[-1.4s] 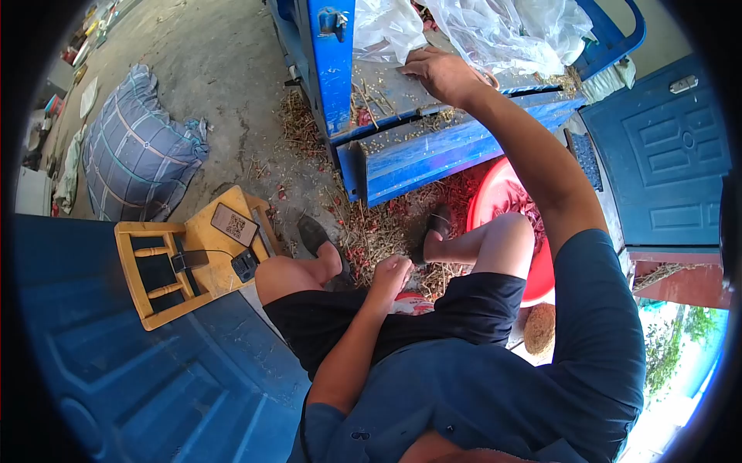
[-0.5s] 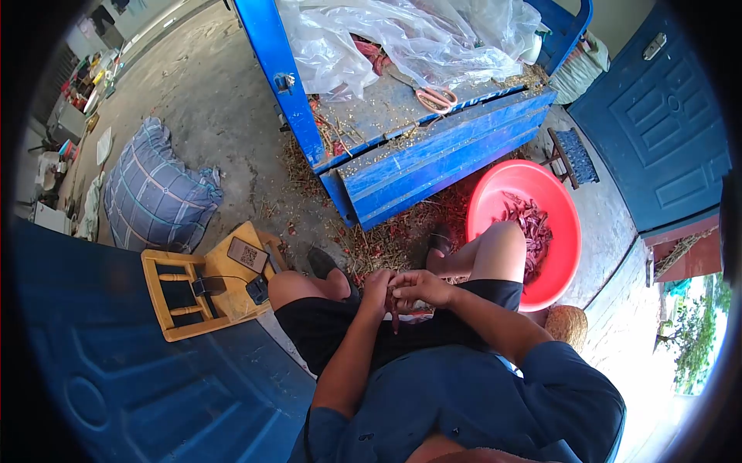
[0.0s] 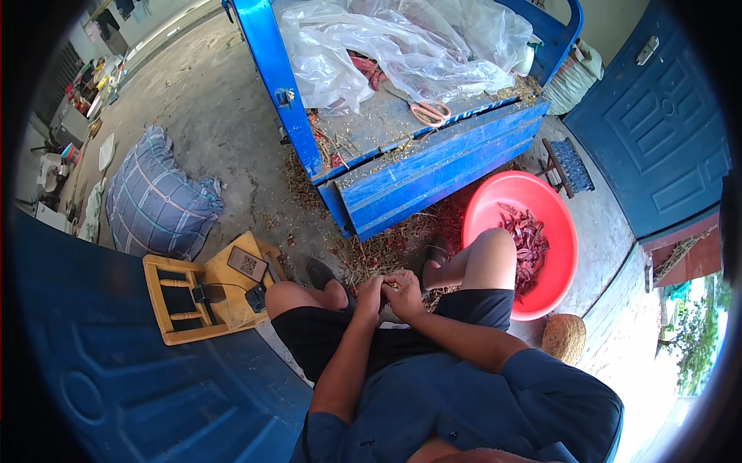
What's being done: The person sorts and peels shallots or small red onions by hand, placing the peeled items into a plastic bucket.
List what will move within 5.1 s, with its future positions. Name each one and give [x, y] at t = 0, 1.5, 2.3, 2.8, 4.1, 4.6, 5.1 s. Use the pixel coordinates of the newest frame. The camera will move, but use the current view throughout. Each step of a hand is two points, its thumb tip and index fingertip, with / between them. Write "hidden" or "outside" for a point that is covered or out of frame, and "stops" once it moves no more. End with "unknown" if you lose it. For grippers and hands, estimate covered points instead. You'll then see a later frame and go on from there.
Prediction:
pink-handled scissors: [421, 108] [421, 108] [421, 108] hidden [412, 106] [431, 164] [421, 276]
dried red chili pepper: [384, 296] [395, 290] [394, 284] [401, 281] [397, 272] [394, 272] [392, 279]
left hand: [378, 278]/[384, 281] [394, 278]/[399, 281] [394, 271]/[397, 274] [403, 273]/[402, 277] [397, 273]/[399, 274] [394, 273]/[398, 273] [392, 274]/[394, 277]
right hand: [384, 287]/[387, 280] [399, 274]/[400, 273] [403, 264]/[401, 265] [403, 263]/[408, 259] [419, 107]/[428, 103] [439, 187]/[440, 178] [429, 290]/[435, 281]

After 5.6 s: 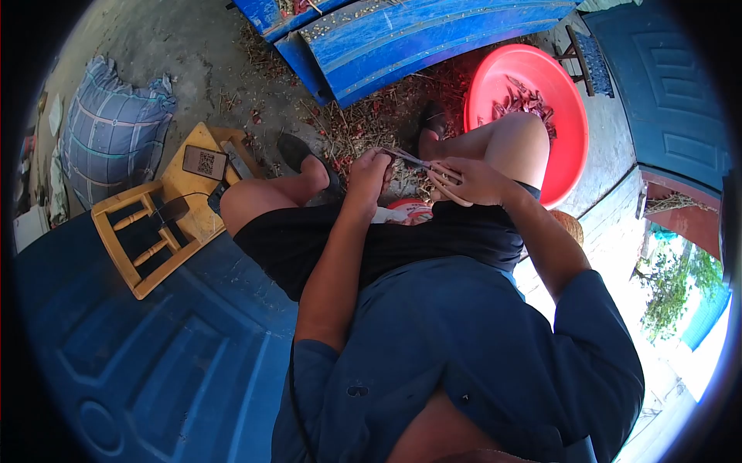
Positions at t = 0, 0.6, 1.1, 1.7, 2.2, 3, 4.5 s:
pink-handled scissors: [430, 170] [434, 170] [431, 172] [440, 145] [443, 132] [426, 128] [411, 130]
dried red chili pepper: [388, 168] [391, 167] [390, 165] [395, 159] [414, 158] hidden hidden
left hand: [387, 154]/[390, 161] [390, 158]/[392, 161] [389, 156]/[392, 160] [393, 158]/[398, 161] [418, 162]/[422, 166] [413, 157]/[419, 159] [404, 156]/[410, 156]
right hand: [442, 187]/[442, 169] [440, 183]/[444, 172] [439, 184]/[445, 180] [425, 172]/[437, 169] [426, 161]/[434, 153] [434, 131]/[441, 128] [422, 133]/[431, 130]

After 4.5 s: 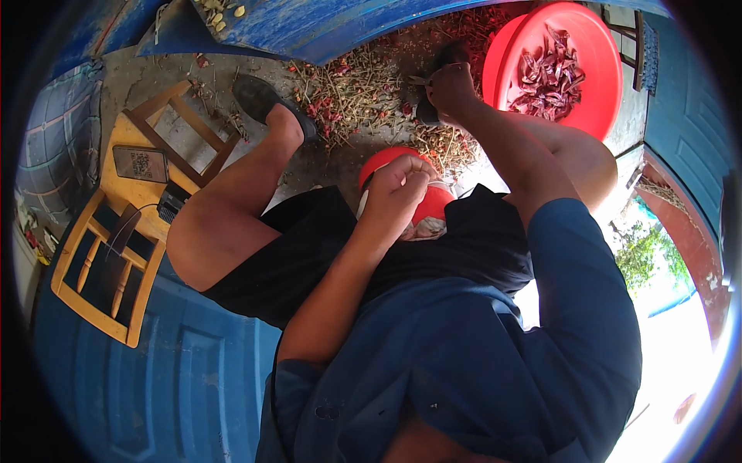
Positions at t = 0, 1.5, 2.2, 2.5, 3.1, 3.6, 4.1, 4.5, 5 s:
pink-handled scissors: [421, 81] [420, 81] [455, 124] [507, 238] [447, 271] [424, 284] [417, 258] [417, 245] [421, 235]
dried red chili pepper: hidden hidden [388, 107] [441, 202] [387, 233] [363, 239] [365, 234] [361, 220] [368, 221]
left hand: [424, 179]/[433, 180] [421, 176]/[430, 179] [422, 182]/[431, 183] [406, 192]/[417, 195] [376, 219]/[389, 218] [353, 214]/[371, 217] [358, 216]/[370, 213] [350, 206]/[362, 196] [361, 213]/[372, 196]
right hand: [436, 90]/[448, 87] [442, 97]/[445, 93] [466, 143]/[461, 136] [511, 255]/[501, 244] [454, 296]/[449, 276] [434, 316]/[417, 305] [428, 291]/[436, 269] [426, 272]/[439, 253] [429, 272]/[441, 250]

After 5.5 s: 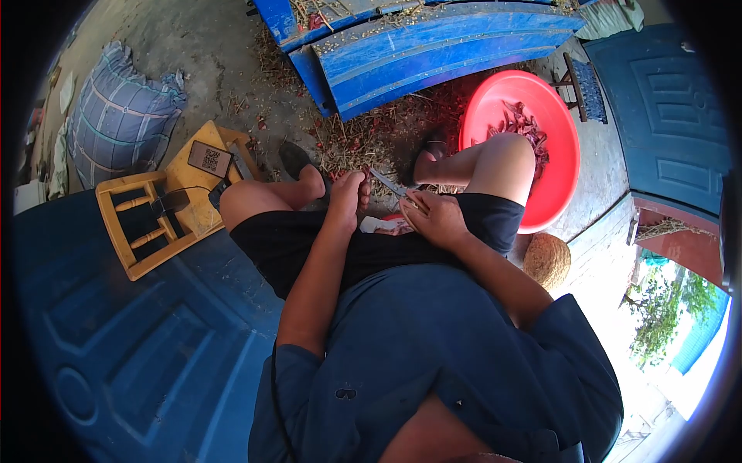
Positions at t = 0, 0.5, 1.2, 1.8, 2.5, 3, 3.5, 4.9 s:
pink-handled scissors: [401, 192] [412, 195] [429, 167] outside outside stops
dried red chili pepper: [365, 185] [367, 183] [374, 181] [370, 187] [390, 189] hidden hidden hidden
left hand: [361, 175]/[366, 177] [362, 177]/[370, 178] [370, 176]/[376, 179] [369, 180]/[376, 180] [386, 184]/[391, 189] [397, 179]/[403, 183] [376, 160]/[383, 163] [383, 176]/[390, 179]
right hand: [407, 207]/[414, 197] [408, 199]/[401, 198] [424, 183]/[423, 180] outside [408, 179]/[403, 171] [521, 64]/[520, 48] outside outside

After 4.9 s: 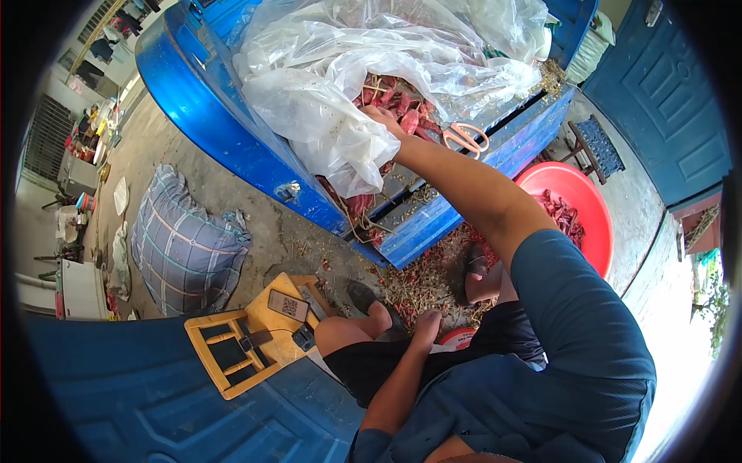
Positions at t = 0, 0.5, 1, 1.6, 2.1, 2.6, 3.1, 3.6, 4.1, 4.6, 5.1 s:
dried red chili pepper: hidden hidden [421, 138] [447, 269] [439, 350] [433, 343] [438, 341] [443, 342] [446, 334] [446, 318] [444, 316]
pile of dried red chilies: [398, 108] [408, 149] [405, 137] stops
left hand: [439, 315]/[445, 316] [436, 321]/[441, 322] [437, 321]/[442, 323] [439, 321]/[443, 325] [429, 322]/[436, 323] [421, 321]/[431, 325] [435, 324]/[441, 327] [442, 330]/[447, 333] [446, 325]/[453, 327] [447, 321]/[453, 320] [443, 323]/[447, 322]
right hand: [354, 149]/[348, 128] [388, 130]/[384, 120] [420, 130]/[427, 123] [454, 263]/[447, 247] [439, 344]/[437, 337] [429, 335]/[432, 326] [444, 322]/[434, 320] [445, 321]/[440, 325] [446, 315]/[443, 321] [450, 312]/[452, 309] [448, 303]/[455, 308]

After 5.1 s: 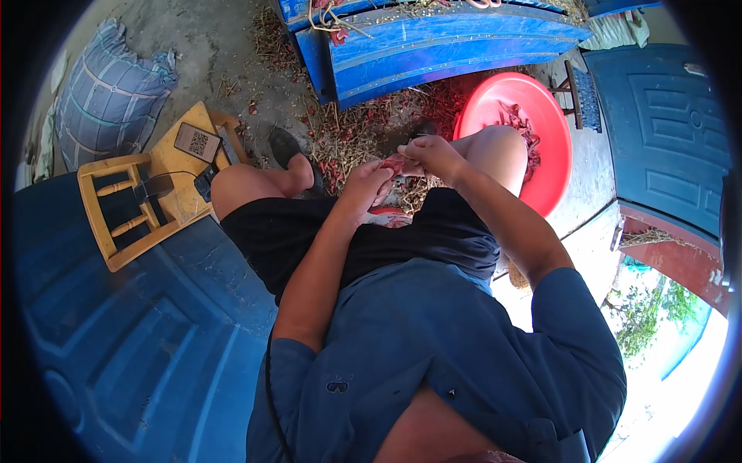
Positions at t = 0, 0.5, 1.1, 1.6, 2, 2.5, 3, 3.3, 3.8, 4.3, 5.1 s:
dried red chili pepper: [393, 164] [396, 152] [381, 155] [375, 150] [522, 109] hidden hidden hidden hidden hidden hidden
sprig of dried red chilies: hidden hidden hidden hidden outside outside [401, 21] [413, 20] [398, 157] [368, 199] [359, 190]
left hand: [391, 171]/[396, 173] [391, 161]/[394, 162] [367, 162]/[368, 163] [369, 162]/[372, 162] [379, 176]/[383, 174] [380, 174]/[386, 174] [378, 172]/[383, 173] [382, 174]/[387, 176] [378, 170]/[383, 173] [366, 173]/[374, 172] [359, 165]/[368, 169]
right hand: [401, 149]/[407, 159] [409, 137]/[411, 145] [423, 161]/[425, 153] [384, 162]/[379, 143] [544, 116]/[544, 111] outside outside outside [412, 133]/[404, 123] [384, 184]/[376, 176] [365, 176]/[374, 169]

